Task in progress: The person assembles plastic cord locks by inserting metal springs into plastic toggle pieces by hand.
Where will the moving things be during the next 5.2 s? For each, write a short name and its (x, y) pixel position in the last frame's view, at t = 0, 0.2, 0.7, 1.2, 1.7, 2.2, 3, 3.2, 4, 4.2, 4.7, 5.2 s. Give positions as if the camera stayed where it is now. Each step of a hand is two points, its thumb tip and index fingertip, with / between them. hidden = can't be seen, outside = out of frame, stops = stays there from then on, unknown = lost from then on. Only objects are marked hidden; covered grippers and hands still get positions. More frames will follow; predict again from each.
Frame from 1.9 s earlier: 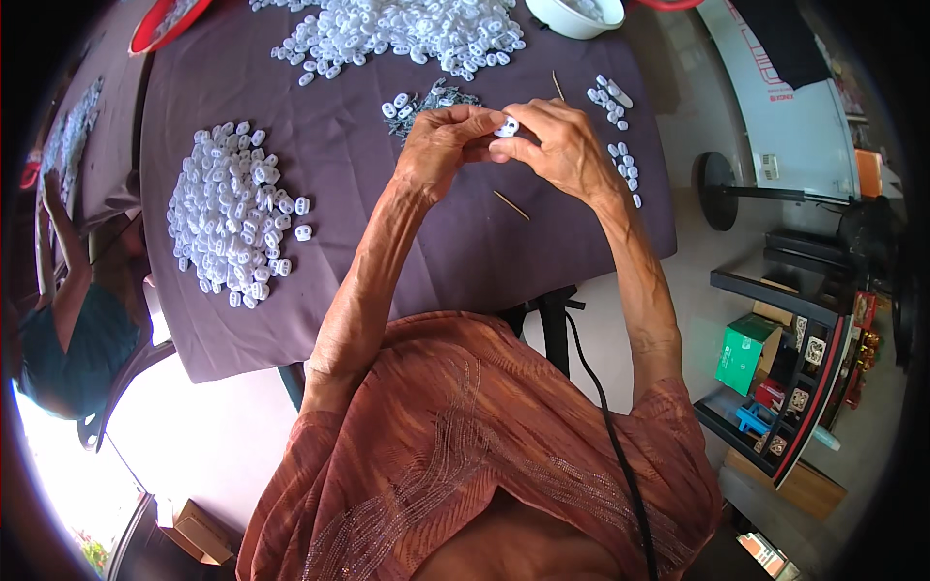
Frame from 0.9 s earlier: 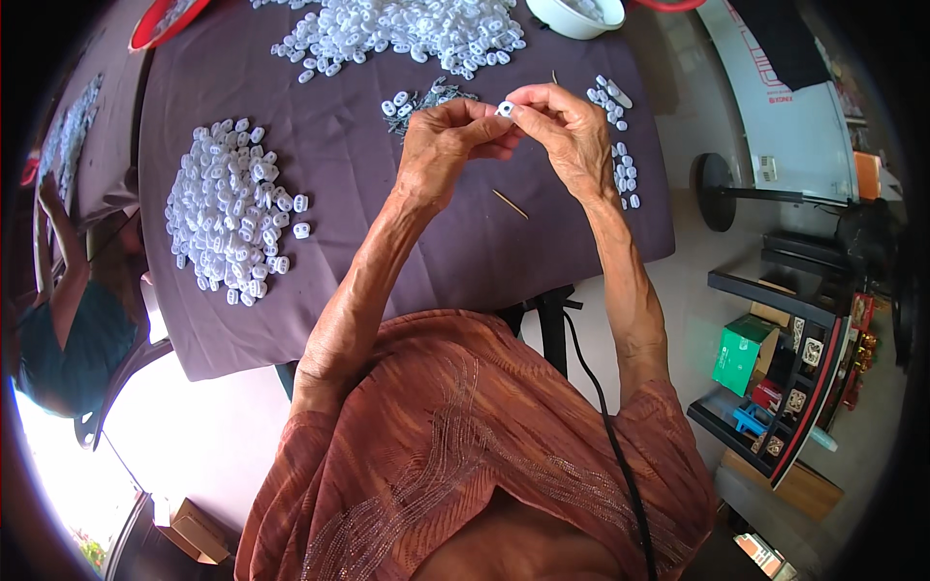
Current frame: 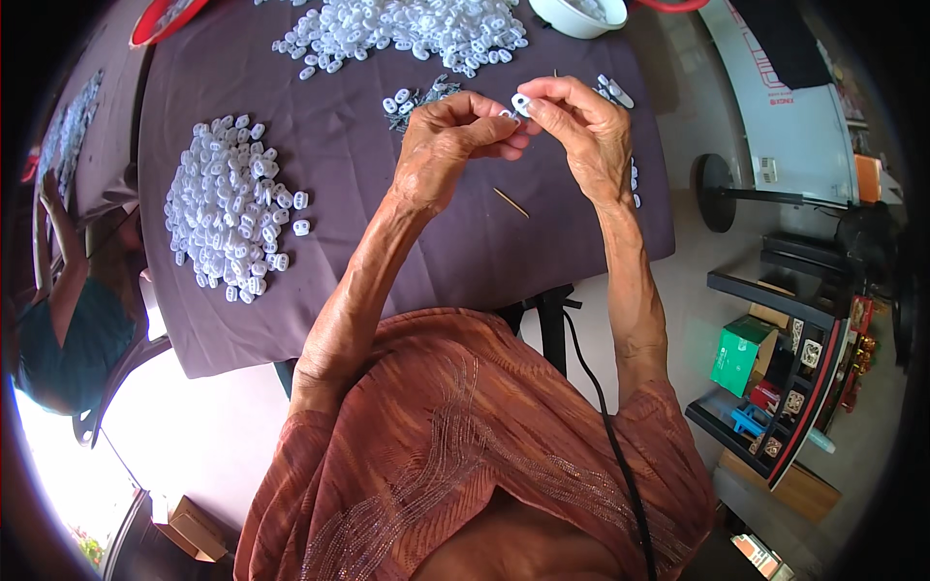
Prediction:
white plastic cord lock housing: (522, 103) (521, 103) (516, 109) (495, 113) (490, 118) (494, 133) hidden hidden (500, 141) stops
white plastic toggle plunger: (506, 115) (505, 112) (485, 109) hidden hidden hidden hidden hidden hidden hidden hidden (441, 83)
left hand: (509, 118)/(509, 121) (507, 116)/(509, 118) (484, 111)/(488, 114) (476, 123)/(486, 121) (479, 120)/(482, 130) (464, 118)/(469, 129) (449, 117)/(471, 122) (440, 138)/(462, 119) (439, 151)/(441, 144) (442, 136)/(441, 129) (448, 90)/(443, 85) (433, 85)/(440, 85)
right hand: (532, 104)/(524, 93) (532, 103)/(524, 92) (524, 109)/(517, 99) (505, 110)/(498, 100) (498, 116)/(492, 106) (501, 126)/(496, 118) (484, 121)/(483, 117) (495, 121)/(492, 118) (507, 134)/(503, 133) (519, 128)/(513, 127) (521, 127)/(514, 125) (524, 107)/(518, 104)

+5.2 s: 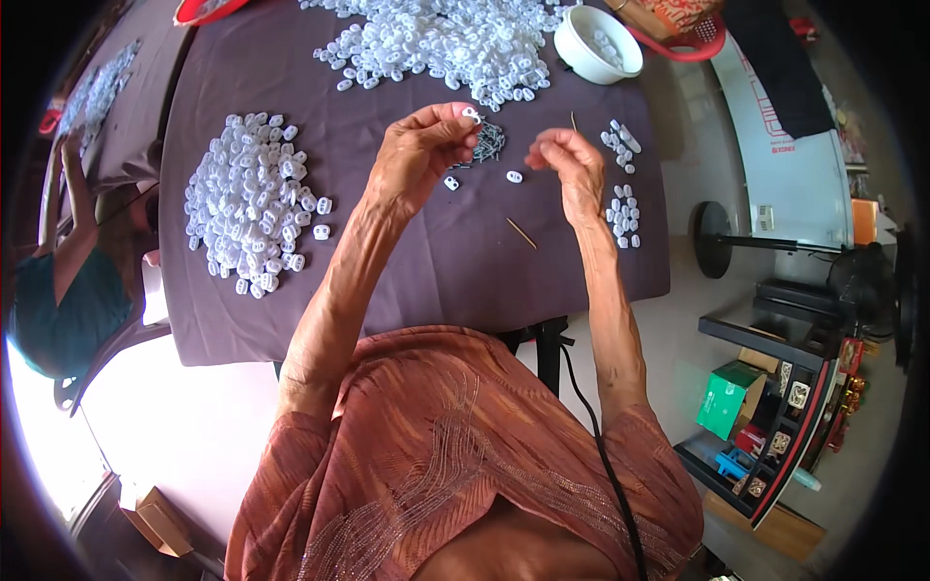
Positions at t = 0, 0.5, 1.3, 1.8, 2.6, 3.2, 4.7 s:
white plastic toggle plunger: (471, 113) (502, 126) (495, 136) (490, 141) (485, 139) (478, 151) (495, 144)
small metal spring: hidden (518, 124) (509, 135) (503, 140) (503, 136) hidden (502, 150)
left hand: (463, 114)/(469, 115) (497, 129)/(504, 128) (493, 140)/(497, 139) (485, 145)/(492, 144) (478, 143)/(485, 140) (459, 151)/(476, 140) (488, 144)/(497, 148)
right hand: (541, 143)/(536, 140) (530, 121)/(526, 115) (520, 131)/(515, 123) (510, 133)/(509, 130) (514, 135)/(505, 123) (494, 152)/(490, 149) (511, 140)/(506, 134)

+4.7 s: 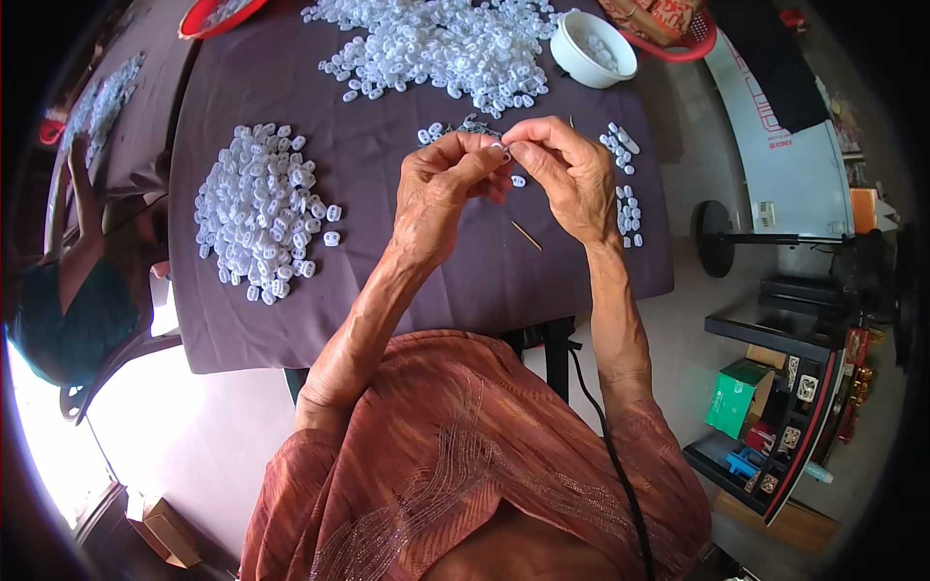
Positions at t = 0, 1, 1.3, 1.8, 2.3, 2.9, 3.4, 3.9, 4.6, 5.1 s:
white plastic cord lock housing: (519, 180) (515, 182) (512, 170) (515, 85) (496, 80) (492, 88) (492, 94) (494, 98) stops
white plastic toggle plunger: (500, 150) (463, 133) (476, 133) (494, 101) (482, 97) (482, 101) (487, 101) (488, 103) (482, 108) (486, 111)
small metal spring: (507, 155) hidden hidden (505, 110) (493, 106) (493, 110) hidden hidden hidden hidden
left hand: (493, 149)/(501, 154) (460, 137)/(467, 141) (472, 133)/(478, 137) (489, 103)/(497, 107) (475, 101)/(487, 103) (477, 104)/(489, 106) (481, 106)/(491, 108) (486, 107)/(492, 104) (484, 111)/(489, 108) (491, 117)/(493, 115)
right hand: (515, 145)/(510, 139) (519, 181)/(521, 176) (516, 170)/(518, 164) (532, 84)/(523, 70) (521, 77)/(511, 62) (516, 93)/(506, 68) (514, 97)/(505, 75) (514, 102)/(504, 82) (506, 102)/(497, 88) (512, 105)/(508, 92)

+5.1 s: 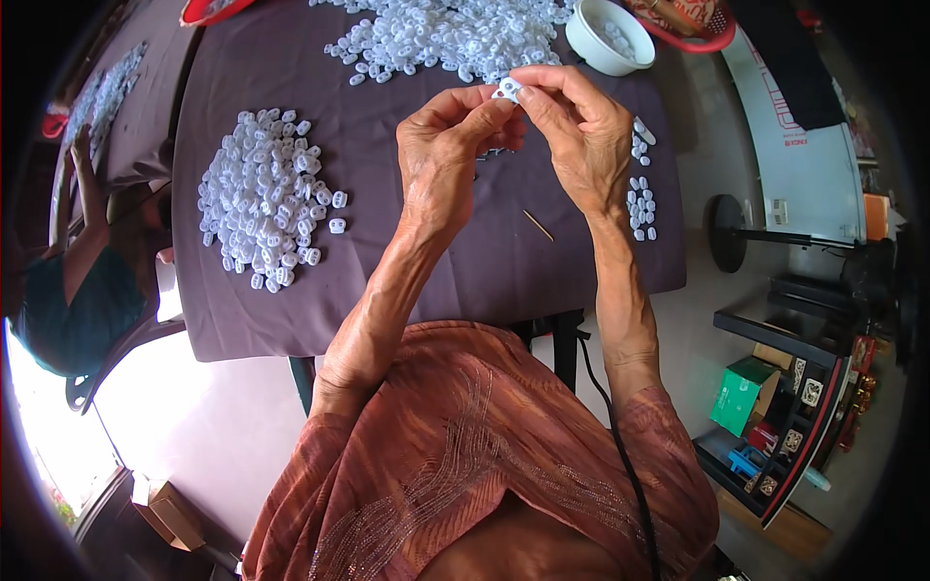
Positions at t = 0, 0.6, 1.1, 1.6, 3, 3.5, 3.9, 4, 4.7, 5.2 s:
white plastic cord lock housing: (510, 89) (517, 88) (519, 96) (513, 95) (522, 116) (522, 119) (527, 125) (523, 128) (525, 135) (530, 140)
left hand: (504, 102)/(506, 100) (507, 103)/(511, 100) (503, 97)/(514, 105) (504, 100)/(512, 104) (499, 107)/(512, 114) (501, 112)/(514, 118) (505, 114)/(515, 123) (504, 116)/(514, 126) (507, 121)/(517, 131) (513, 127)/(521, 135)

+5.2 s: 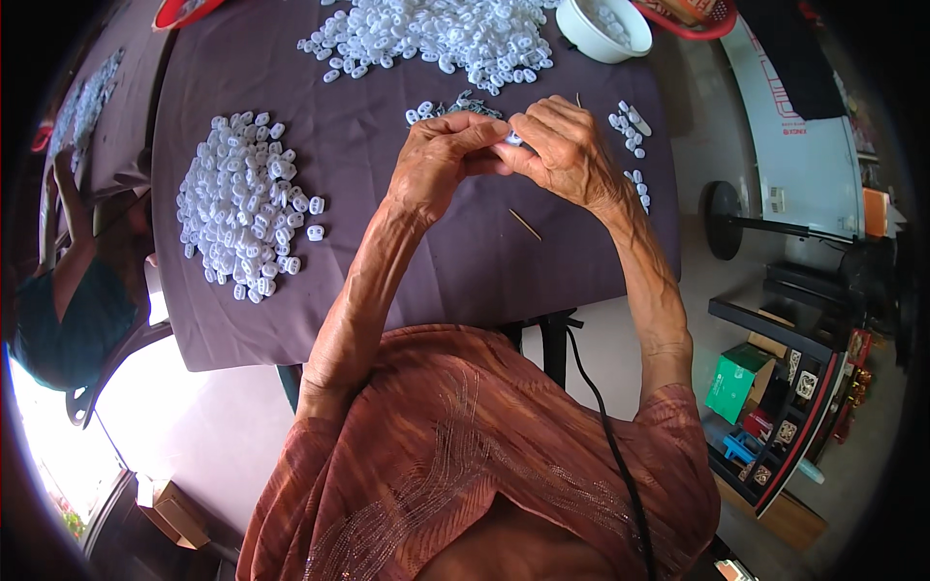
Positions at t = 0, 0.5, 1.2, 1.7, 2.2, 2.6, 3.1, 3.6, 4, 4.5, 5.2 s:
white plastic toggle plunger: hidden hidden (496, 89) (497, 86) (478, 127) (474, 140) (461, 112) (466, 115) (470, 118) (475, 122) (504, 119)
small metal spring: hidden hidden hidden hidden hidden hidden hidden hidden hidden (489, 130) (525, 116)
left hand: (495, 124)/(505, 132) (489, 117)/(503, 124) (236, 199)/(230, 192) (290, 178)/(284, 169) (467, 127)/(469, 125) (460, 131)/(471, 130) (453, 118)/(455, 115) (414, 125)/(423, 130) (437, 134)/(440, 137) (480, 127)/(477, 123) (505, 125)/(511, 120)
right hand: (506, 150)/(521, 134) (502, 154)/(512, 116) (509, 97)/(504, 87) (501, 92)/(505, 89) (490, 127)/(487, 126) (484, 132)/(475, 125) (482, 114)/(475, 112) (503, 144)/(508, 141) (510, 142)/(510, 141) (503, 142)/(507, 134) (536, 107)/(531, 107)

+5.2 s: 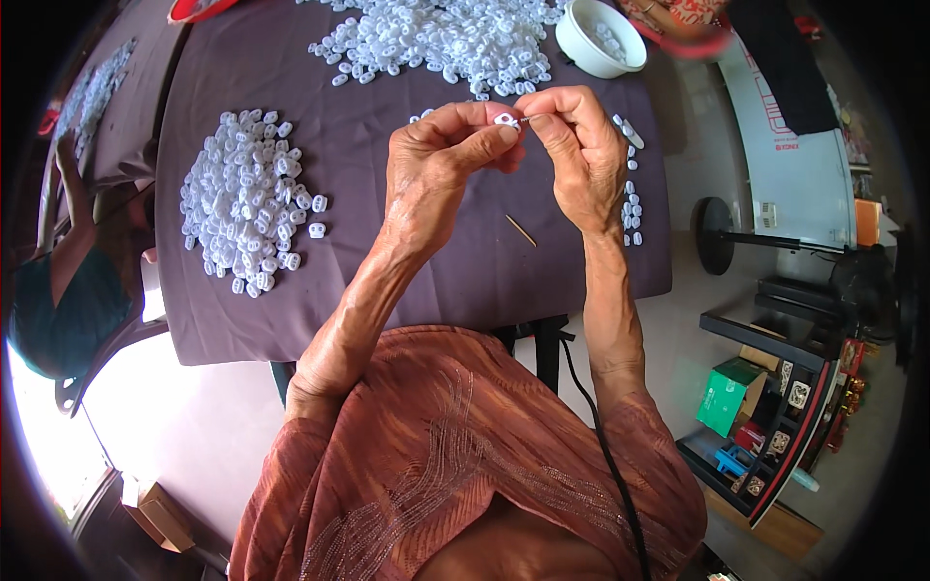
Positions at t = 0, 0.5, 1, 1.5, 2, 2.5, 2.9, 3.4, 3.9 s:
white plastic toggle plunger: (506, 121) (505, 123) (497, 125) (484, 123) (416, 129) (412, 170) (406, 173) (419, 149) (473, 127)
small metal spring: (525, 119) (520, 122) (510, 124) (496, 116) hidden hidden hidden hidden hidden
white plastic cord lock housing: (427, 113) (427, 113) (427, 113) (427, 113) (427, 113) (427, 113) (426, 116) (471, 102) (492, 112)
left hand: (507, 126)/(512, 123) (511, 130)/(509, 125) (500, 128)/(502, 128) (489, 127)/(490, 125) (419, 130)/(421, 131) (404, 171)/(408, 170) (404, 173)/(409, 170) (416, 153)/(421, 151) (474, 129)/(480, 127)
right hand: (536, 110)/(530, 111) (530, 112)/(526, 111) (516, 114)/(514, 113) (516, 116)/(507, 104) (499, 144)/(494, 137) (483, 124)/(482, 120) (437, 116)/(436, 114) (486, 105)/(472, 90) (498, 113)/(497, 107)

